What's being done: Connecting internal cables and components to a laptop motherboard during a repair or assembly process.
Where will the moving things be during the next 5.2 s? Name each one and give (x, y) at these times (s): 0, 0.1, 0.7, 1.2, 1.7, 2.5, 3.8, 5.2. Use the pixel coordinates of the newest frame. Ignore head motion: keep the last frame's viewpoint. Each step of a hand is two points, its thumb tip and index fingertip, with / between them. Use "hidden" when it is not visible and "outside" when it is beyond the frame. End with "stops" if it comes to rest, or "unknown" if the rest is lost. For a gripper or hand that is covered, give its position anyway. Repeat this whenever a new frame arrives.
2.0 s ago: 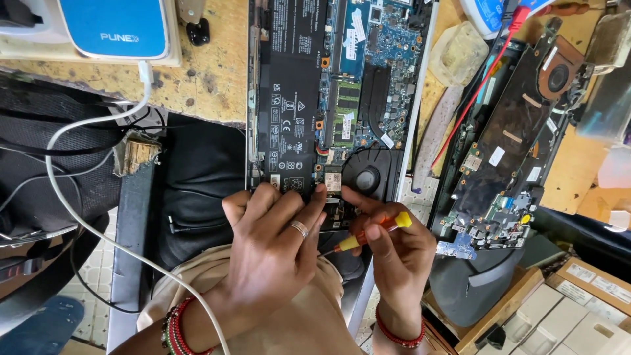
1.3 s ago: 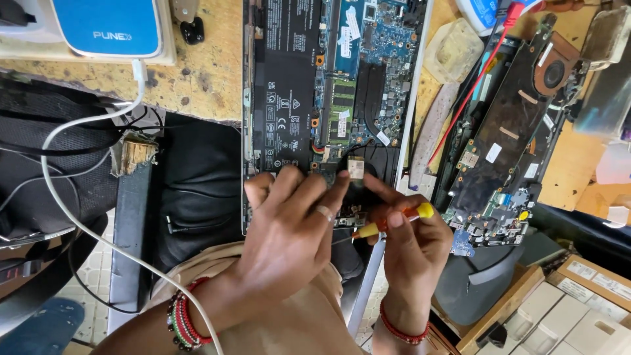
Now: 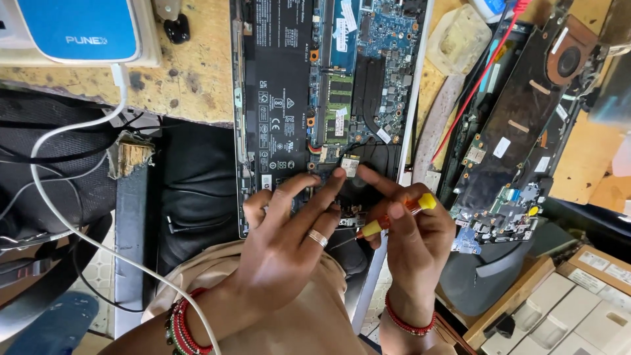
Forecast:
red and yellow screwdriver: (392, 218) (391, 221) (389, 228) (391, 231) (388, 228) (388, 230) (424, 236) (385, 232)
small Wi-Fi card with white label: (350, 166) (346, 169) (337, 174) (332, 182) (327, 183) (329, 180) hidden (331, 178)
left hand: (329, 214)/(328, 219) (326, 214)/(329, 219) (332, 212)/(331, 218) (326, 214)/(328, 213) (324, 198)/(326, 199) (308, 202)/(324, 191) (317, 190)/(343, 163) (290, 194)/(310, 190)
right hand: (398, 205)/(388, 211) (397, 207)/(389, 213) (391, 218)/(384, 222) (389, 218)/(385, 229) (387, 214)/(381, 224) (389, 216)/(384, 229) (436, 226)/(431, 227) (366, 228)/(385, 224)

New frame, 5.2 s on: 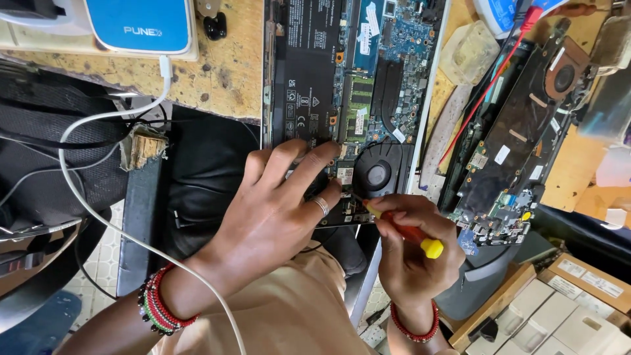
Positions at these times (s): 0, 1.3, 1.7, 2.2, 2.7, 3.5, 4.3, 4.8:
red and yellow screwdriver: (402, 228) (401, 225) (397, 218) (392, 218) (389, 216) (390, 226) (423, 222) (418, 225)
left hand: (309, 190)/(329, 187) (304, 203)/(337, 189) (331, 217)/(337, 192) (313, 207)/(335, 189) (318, 208)/(336, 188) (345, 212)/(345, 200) (349, 187)/(335, 188) (342, 181)/(340, 179)
right hand: (385, 224)/(403, 221) (377, 219)/(443, 186) (374, 216)/(425, 194) (367, 219)/(414, 180) (369, 217)/(390, 184) (375, 218)/(375, 212) (415, 224)/(412, 212) (399, 220)/(405, 216)

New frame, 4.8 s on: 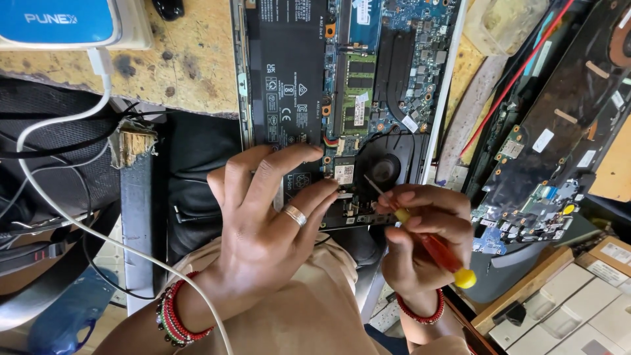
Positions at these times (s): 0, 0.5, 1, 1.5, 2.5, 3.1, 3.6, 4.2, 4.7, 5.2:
red and yellow screwdriver: (426, 239) (420, 245) (414, 234) (418, 228) (411, 223) (406, 223) (410, 219) (419, 226) (417, 216) (418, 215)
left hand: (334, 187)/(331, 185) (336, 199)/(328, 202) (346, 209)/(343, 198) (343, 211)/(344, 194) (323, 212)/(341, 187) (321, 212)/(339, 191) (322, 210)/(340, 190) (317, 217)/(341, 190) (327, 222)/(339, 196) (328, 217)/(340, 191)
right hand: (402, 234)/(411, 226) (381, 226)/(400, 228) (376, 217)/(394, 217) (380, 213)/(400, 212) (372, 214)/(394, 206) (368, 210)/(390, 206) (369, 206)/(391, 204) (376, 209)/(397, 207) (376, 206)/(396, 201) (378, 202)/(400, 200)

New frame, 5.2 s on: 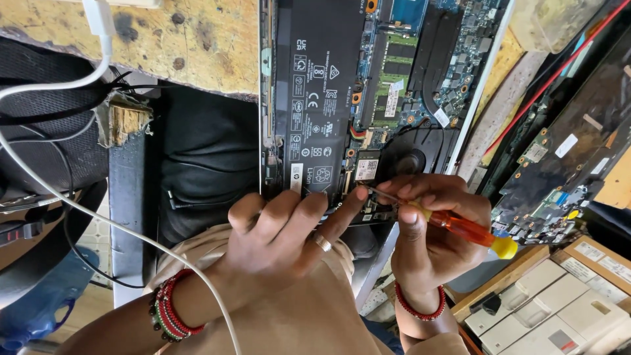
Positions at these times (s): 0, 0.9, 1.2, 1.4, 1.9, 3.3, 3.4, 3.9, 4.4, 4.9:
red and yellow screwdriver: (454, 224) (450, 226) (450, 225) (490, 239) (493, 234) (453, 223) (454, 221) (462, 227) stops
left hand: (347, 216)/(363, 190) (346, 210)/(361, 189) (349, 209)/(359, 188) (344, 232)/(363, 196) (364, 185)/(347, 206) (362, 221)/(363, 186) (363, 225)/(363, 185) (357, 235)/(359, 196) (327, 214)/(353, 194) (312, 211)/(362, 194)
right hand: (410, 207)/(431, 205) (406, 212)/(429, 208) (411, 210)/(430, 207) (460, 221)/(472, 221) (469, 218)/(479, 217) (408, 210)/(428, 206) (409, 209)/(429, 205) (416, 210)/(431, 207) (417, 216)/(434, 211) (417, 212)/(430, 206)

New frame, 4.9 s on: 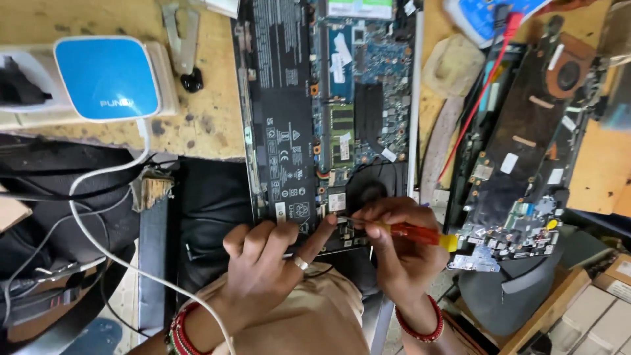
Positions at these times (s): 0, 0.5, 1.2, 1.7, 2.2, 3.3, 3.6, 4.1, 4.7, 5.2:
red and yellow screwdriver: (408, 232) (407, 227) (407, 226) (410, 228) (393, 237) (381, 256) (383, 251) (397, 223) stops
left hand: (296, 239)/(334, 220) (327, 270)/(333, 220) (324, 261)/(331, 219) (311, 242)/(332, 217) (318, 238)/(329, 215) (315, 240)/(326, 212) (315, 239)/(326, 211) (316, 236)/(328, 211) stops
right hand: (372, 227)/(383, 221) (372, 224)/(387, 218) (370, 220)/(387, 216) (372, 223)/(390, 219) (356, 231)/(371, 222) (347, 234)/(357, 238) (348, 231)/(361, 236) (359, 214)/(376, 212) stops

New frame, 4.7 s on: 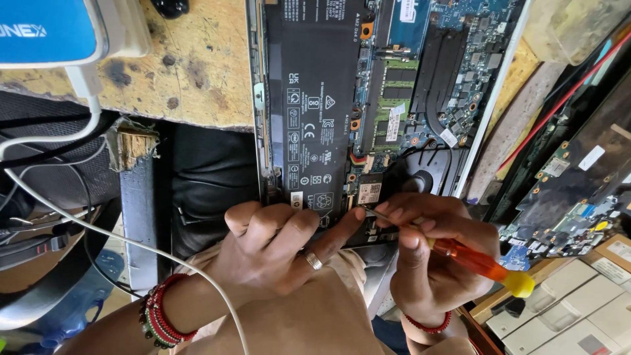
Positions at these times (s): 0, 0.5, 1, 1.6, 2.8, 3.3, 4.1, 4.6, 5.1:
red and yellow screwdriver: (463, 254) (457, 253) (491, 286) (419, 269) (484, 318) (488, 281) (458, 334) (430, 263) (432, 259)
left hand: (342, 245)/(361, 212) (342, 241)/(359, 211) (351, 269)/(359, 214) (350, 260)/(375, 223) (363, 221)/(377, 186) (334, 192)/(367, 138) (263, 258)/(234, 205) (327, 225)/(327, 209) (370, 200)/(363, 210)
right hand: (410, 233)/(434, 230) (403, 232)/(428, 228) (443, 254)/(455, 249) (408, 232)/(400, 223) (463, 266)/(460, 254) (471, 237)/(480, 229) (462, 291)/(440, 275) (425, 231)/(410, 244) (416, 229)/(410, 235)

